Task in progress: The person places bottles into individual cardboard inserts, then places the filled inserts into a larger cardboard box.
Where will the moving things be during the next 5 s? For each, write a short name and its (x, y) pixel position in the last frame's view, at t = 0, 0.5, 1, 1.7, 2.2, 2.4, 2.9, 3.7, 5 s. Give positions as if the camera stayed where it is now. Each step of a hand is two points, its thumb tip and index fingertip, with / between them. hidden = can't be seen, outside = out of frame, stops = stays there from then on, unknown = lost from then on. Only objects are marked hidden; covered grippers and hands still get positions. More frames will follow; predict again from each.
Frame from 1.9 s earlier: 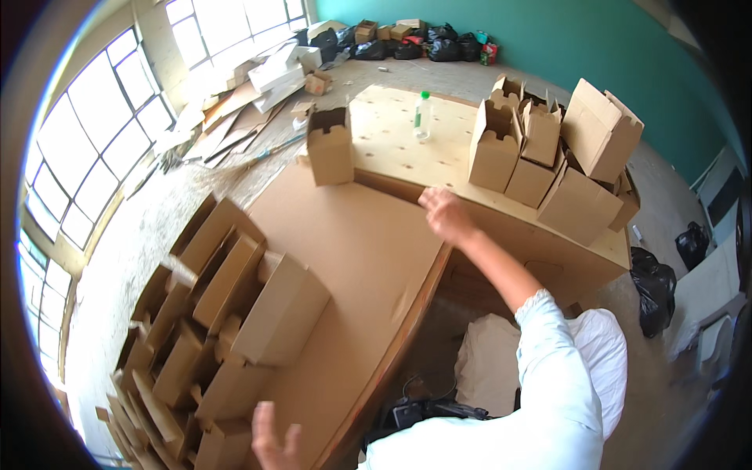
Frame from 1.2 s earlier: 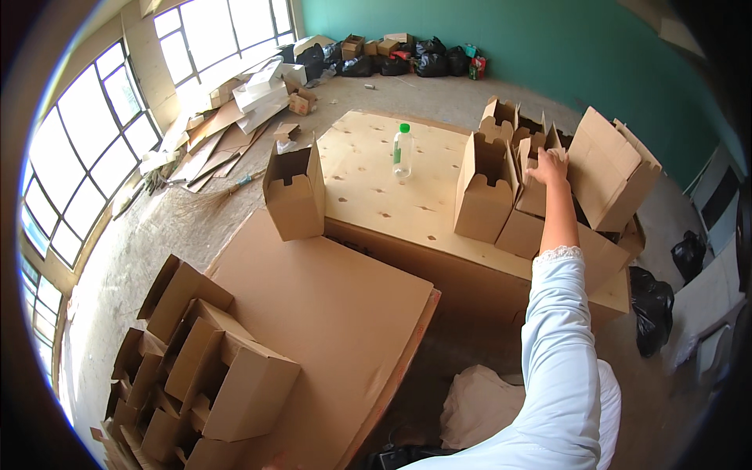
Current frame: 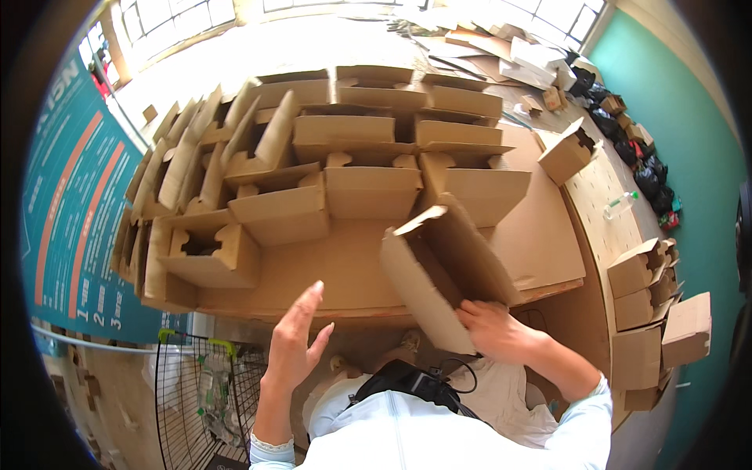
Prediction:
small brown cardboard box: (449, 273) (361, 282) (353, 275) (365, 244) (387, 237) (361, 253) (352, 267) (366, 254) (362, 253)
clear bottle with green cap: hidden hidden (197, 442) (222, 417) (222, 418) (221, 420) (174, 408) (383, 258) (362, 250)
left hand: (334, 332)/(320, 289) (328, 315)/(326, 313) (333, 302)/(325, 289) (241, 424)/(231, 428) (238, 419)/(223, 425) (237, 419)/(224, 427) (166, 418)/(162, 401) (361, 280)/(369, 245) (331, 275)/(311, 234)
right hand: (475, 341)/(465, 332) (423, 303)/(398, 282) (435, 258)/(434, 253) (455, 249)/(440, 229) (483, 256)/(464, 241) (454, 265)/(443, 249) (443, 286)/(428, 280) (423, 289)/(419, 285) (400, 286)/(404, 269)

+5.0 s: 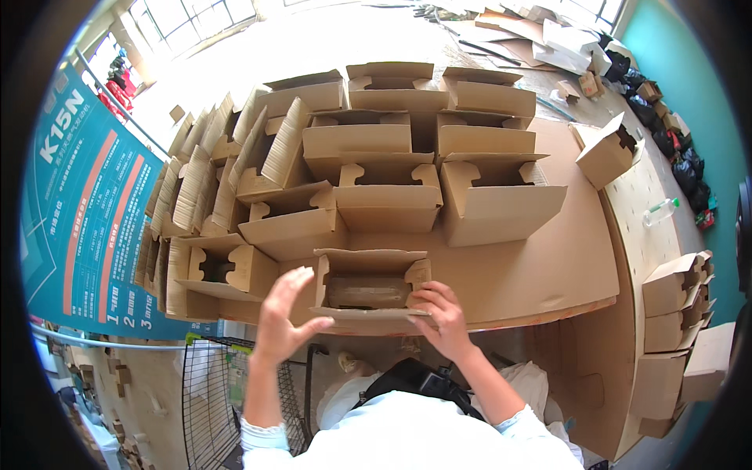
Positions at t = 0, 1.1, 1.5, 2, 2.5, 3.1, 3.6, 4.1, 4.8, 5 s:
small brown cardboard box: (371, 286) (400, 243) (393, 234) (401, 239) (396, 241) (414, 245) (398, 237) (394, 230) stops
long brown cardboard box: (673, 283) (673, 283) (673, 283) (673, 283) (673, 283) (674, 281) (668, 273) (507, 394) (342, 340) (339, 334)
left hand: (333, 316)/(312, 274) (367, 268)/(384, 227) (368, 266)/(383, 228) (364, 259)/(376, 221) (361, 255)/(367, 222) (382, 261)/(374, 225) (365, 272)/(372, 225) (404, 415)/(456, 384) (340, 374)/(338, 377) (360, 364)/(358, 366)
right hand: (411, 319)/(416, 301) (440, 258)/(429, 229) (430, 251)/(424, 225) (530, 346)/(536, 328) (655, 310)/(672, 297) (655, 290)/(667, 281) (645, 325)/(653, 302) (516, 453)/(499, 433) (441, 364)/(416, 332) (428, 345)/(428, 326)

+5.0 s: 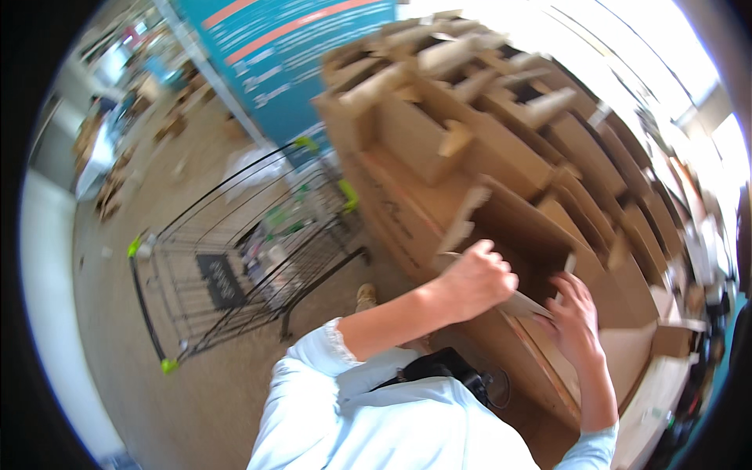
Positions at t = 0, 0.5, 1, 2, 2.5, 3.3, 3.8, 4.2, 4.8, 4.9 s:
long brown cardboard box: (508, 253) (512, 251) (531, 279) (516, 240) (516, 232) (502, 236) (520, 249) (503, 244) (522, 220) (524, 222)
clear bottle with green cap: hidden (284, 203) (295, 213) (535, 100) (501, 247) hidden hidden hidden (532, 233) (532, 233)
clear bottle with green cap: hidden (297, 225) (297, 225) (297, 225) (297, 225) (297, 225) (299, 247) (303, 229) (506, 96) (563, 200)
left hand: (491, 288)/(489, 288) (276, 217)/(273, 212) (289, 230)/(284, 216) (511, 167)/(537, 109) (468, 238)/(480, 227) (275, 178)/(277, 177) (300, 247)/(301, 238) (302, 242)/(296, 224) (511, 123)/(512, 81) (525, 217)/(544, 182)
right hand: (537, 323)/(554, 309) (553, 314)/(571, 308) (573, 338)/(571, 316) (526, 305)/(532, 308) (511, 305)/(514, 302) (539, 300)/(544, 296) (562, 308)/(568, 302) (552, 312)/(556, 305) (523, 293)/(532, 293) (523, 291)/(531, 292)

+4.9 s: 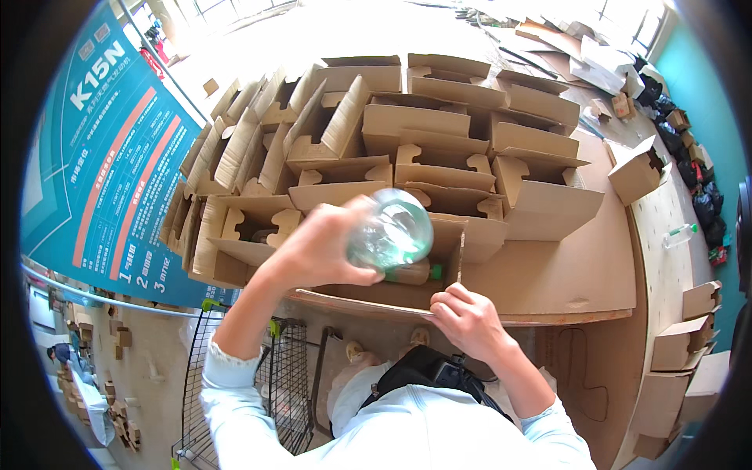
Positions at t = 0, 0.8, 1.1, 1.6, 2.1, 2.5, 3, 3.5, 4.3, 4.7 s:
long brown cardboard box: (382, 264) (383, 262) (380, 262) (380, 269) (390, 279) (500, 299) (546, 249) (552, 250) stops
tall creased cardboard box: (707, 382) (707, 382) (707, 382) (707, 382) (707, 382) (707, 382) (707, 382) (707, 382) hidden (725, 251)
clear bottle with green cap: (388, 231) (382, 289) hidden hidden hidden hidden hidden hidden hidden hidden
left hand: (366, 280)/(363, 225) (292, 294)/(271, 241) (337, 275)/(311, 219) (332, 313)/(356, 239) (335, 309)/(355, 237) (450, 334)/(478, 265) (507, 278)/(535, 216) (514, 283)/(539, 223) (523, 281)/(541, 219) (532, 276)/(551, 225)
right hand: (432, 317)/(438, 314) (428, 321)/(445, 283) (425, 280)/(458, 229) (412, 314)/(417, 247) (432, 317)/(422, 251) (530, 330)/(534, 270) (566, 274)/(568, 224) (691, 306)/(710, 308) unknown

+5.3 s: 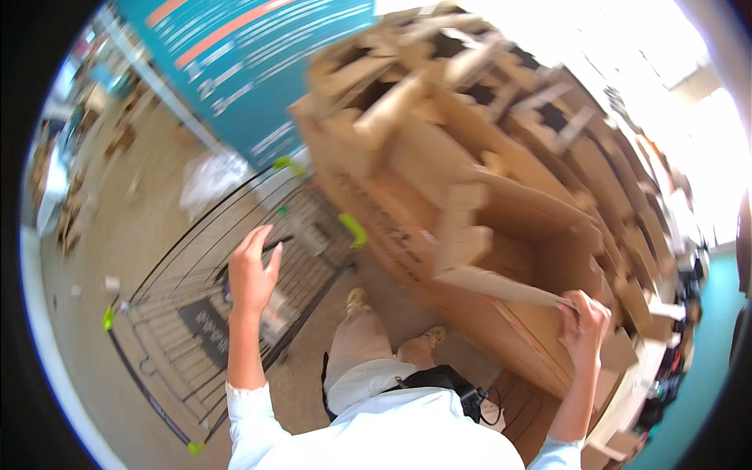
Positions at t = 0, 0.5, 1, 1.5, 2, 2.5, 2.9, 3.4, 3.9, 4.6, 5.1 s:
tall creased cardboard box: (517, 244) (532, 264) (527, 285) (517, 270) (527, 267) (514, 256) (539, 253) (531, 252) (516, 253) (547, 260) (537, 250)
clear bottle with green cap: (304, 230) (304, 230) (304, 239) (235, 260) (634, 241) (487, 260) (527, 256) stops
left hand: (277, 246)/(269, 227) (297, 248)/(294, 257) (319, 243)/(299, 248) (224, 262)/(241, 250) (590, 295)/(594, 217) (465, 258)/(476, 241) (494, 314)/(482, 253) (478, 254)/(505, 175) (485, 291)/(493, 220) (488, 254)/(490, 247) (477, 256)/(484, 235)
right hand: (562, 304)/(568, 303) (598, 324)/(599, 323) (578, 348)/(582, 335) (555, 328)/(559, 310) (545, 324)/(549, 322) (537, 316)/(541, 319) (553, 317)/(585, 287) (548, 268)/(594, 231) (528, 282)/(550, 242) (589, 289)/(570, 276) (576, 277)/(571, 270)

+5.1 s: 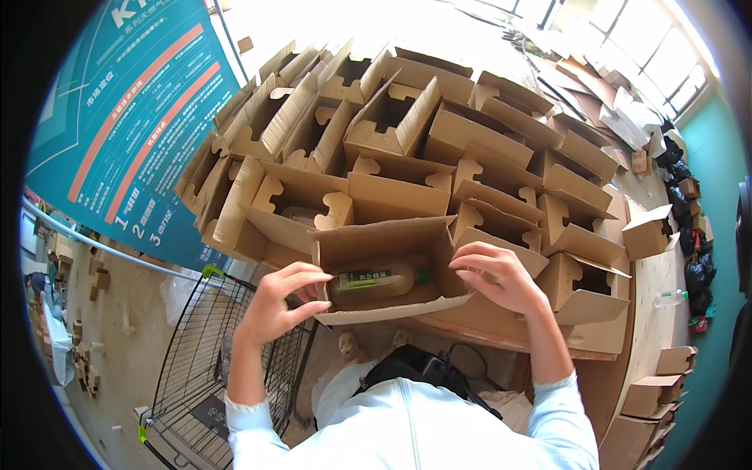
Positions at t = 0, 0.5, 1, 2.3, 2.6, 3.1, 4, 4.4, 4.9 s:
tall creased cardboard box: (388, 270) (390, 273) (392, 276) (219, 355) (225, 357) (209, 354) (659, 335) (712, 339) (668, 361)
left hand: (325, 303)/(329, 280) (346, 337)/(335, 281) (342, 338)/(327, 272) (231, 406)/(233, 393) (216, 391)/(246, 382) (210, 400)/(228, 388) (569, 305)/(570, 204) (603, 287)/(606, 234) (552, 300)/(565, 263)
right hand: (465, 270)/(457, 265) (439, 322)/(438, 285) (436, 325)/(432, 296) (235, 330)/(270, 322) (228, 327)/(265, 323) (224, 341)/(258, 335) (645, 433)/(650, 428) (705, 351)/(703, 361) (670, 350)/(669, 353)

